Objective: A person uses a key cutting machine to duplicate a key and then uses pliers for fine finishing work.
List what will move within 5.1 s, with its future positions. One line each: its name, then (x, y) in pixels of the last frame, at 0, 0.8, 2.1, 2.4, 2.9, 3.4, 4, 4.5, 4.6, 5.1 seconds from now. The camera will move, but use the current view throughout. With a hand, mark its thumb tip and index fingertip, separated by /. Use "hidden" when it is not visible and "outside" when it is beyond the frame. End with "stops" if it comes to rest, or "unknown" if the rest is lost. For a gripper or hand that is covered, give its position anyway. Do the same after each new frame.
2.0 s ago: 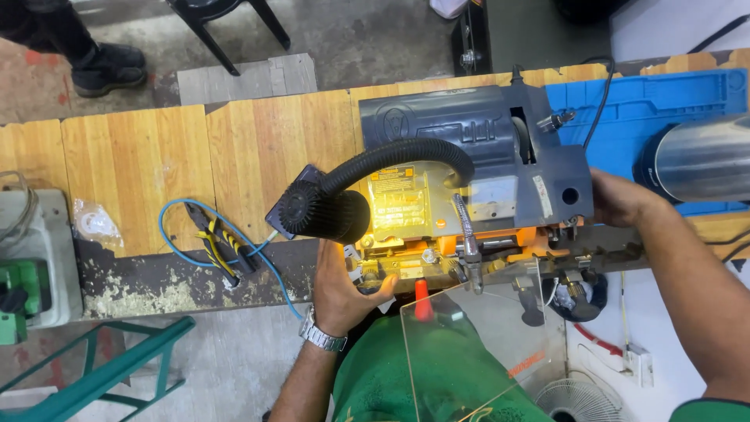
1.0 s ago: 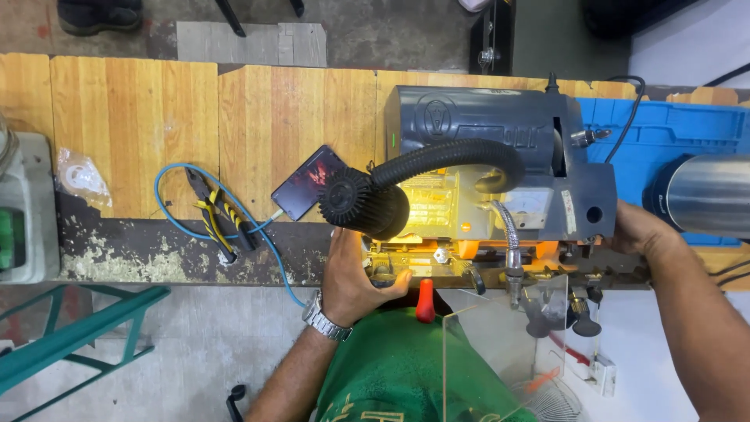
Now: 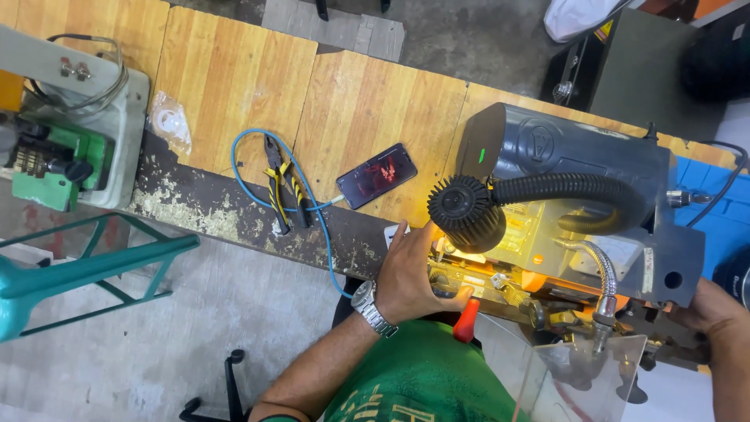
left hand: (469, 297)/(437, 222) (465, 296)/(436, 221) (463, 297)/(435, 222) (462, 296)/(436, 223) (461, 297)/(437, 227) (459, 295)/(437, 228) (462, 295)/(441, 230) (455, 287)/(445, 235) (453, 288)/(443, 232) (435, 286)/(422, 237)

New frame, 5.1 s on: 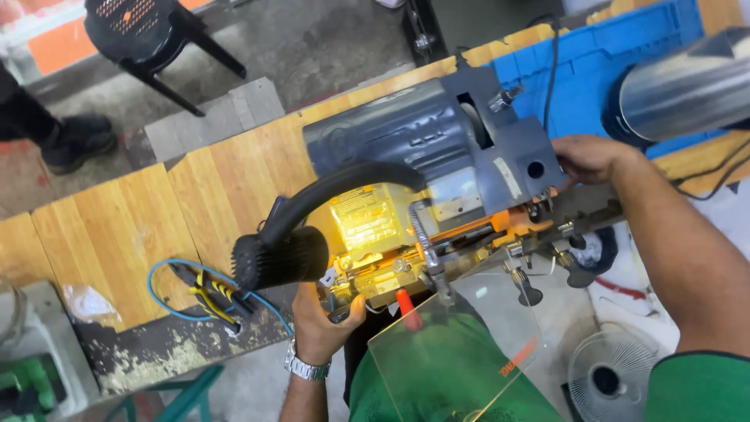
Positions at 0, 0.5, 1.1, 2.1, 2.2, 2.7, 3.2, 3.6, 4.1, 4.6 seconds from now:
left hand: (359, 300)/(324, 266) (353, 298)/(319, 252) (351, 297)/(319, 251) (351, 299)/(316, 251) (352, 298)/(316, 251) (350, 297)/(315, 248) (352, 297)/(317, 247) (352, 298)/(317, 247) (353, 298)/(316, 248) (359, 303)/(322, 253)
right hand: (535, 148)/(525, 163) (540, 151)/(525, 160) (539, 146)/(527, 161) (536, 144)/(533, 173) stops

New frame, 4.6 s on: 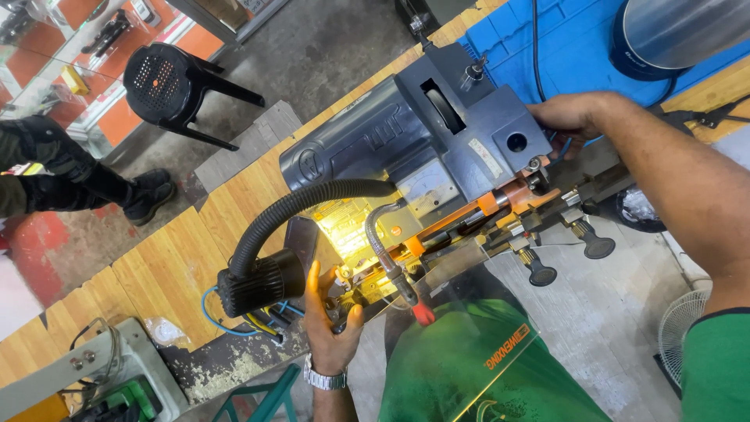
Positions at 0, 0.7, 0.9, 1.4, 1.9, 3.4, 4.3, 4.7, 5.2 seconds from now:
right hand: (517, 107)/(529, 145) (523, 108)/(530, 140) (520, 115)/(524, 140) (520, 116)/(524, 140) (528, 121)/(522, 134) (523, 106)/(530, 138) (505, 100)/(516, 134) (515, 109)/(527, 147) (525, 108)/(530, 136)

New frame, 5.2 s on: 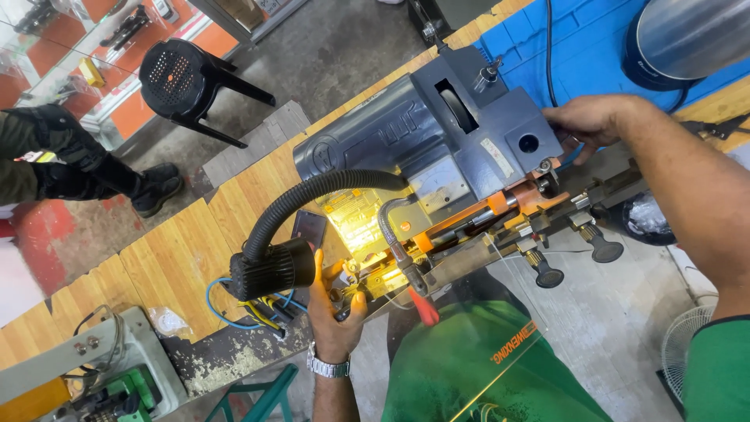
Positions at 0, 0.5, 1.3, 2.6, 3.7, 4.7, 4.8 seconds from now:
key machine clamp carriage with red handle: (390, 278) (392, 278) (389, 281) (374, 283) (376, 284) (383, 283) (383, 283)
left hand: (360, 298)/(317, 256) (364, 298)/(320, 259) (369, 297)/(334, 269) (371, 295)/(333, 286) (373, 295)/(328, 270) (377, 293)/(336, 283) (377, 293)/(335, 282)
right hand: (536, 112)/(539, 140) (536, 112)/(534, 138) (550, 121)/(551, 141) (558, 122)/(564, 134) (554, 125)/(556, 135) (551, 128)/(550, 134) (545, 127)/(545, 135)

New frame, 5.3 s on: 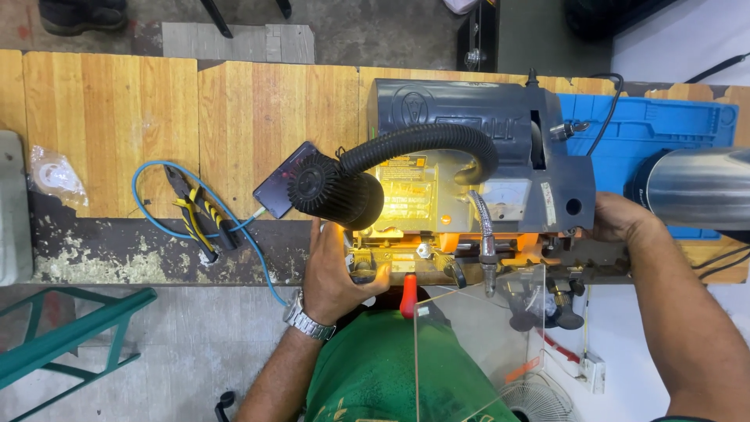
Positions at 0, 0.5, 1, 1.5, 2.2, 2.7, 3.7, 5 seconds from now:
left hand: (388, 266)/(352, 233) (389, 268)/(351, 236) (387, 271)/(354, 215) (389, 270)/(354, 211) (390, 269)/(356, 220) stops
right hand: (565, 198)/(560, 204) (565, 198)/(561, 204) (565, 193)/(558, 207) (564, 191)/(552, 204) (565, 195)/(553, 201) (566, 191)/(554, 198) (577, 187)/(568, 205) (581, 191)/(572, 204)

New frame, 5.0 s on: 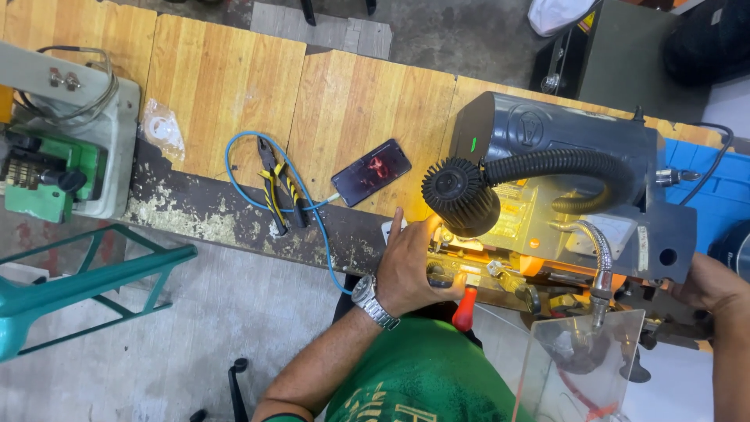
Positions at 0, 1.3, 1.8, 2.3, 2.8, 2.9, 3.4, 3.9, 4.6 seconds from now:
key machine clamp carriage with red handle: (471, 273) (465, 274) (456, 268) (451, 273) (453, 275) stops
left hand: (464, 284)/(436, 223) (458, 279)/(433, 212) (446, 278)/(430, 222) (429, 307)/(399, 256) (428, 325)/(402, 275) (424, 332)/(405, 289) (469, 300)/(453, 276) (464, 281)/(455, 270) (464, 288)/(456, 277)
right hand: (657, 239)/(643, 251) (655, 249)/(642, 256) (709, 210)/(686, 213) (691, 169)/(687, 186) outside outside (484, 313)/(449, 320) (475, 313)/(453, 319) (466, 351)/(472, 356)

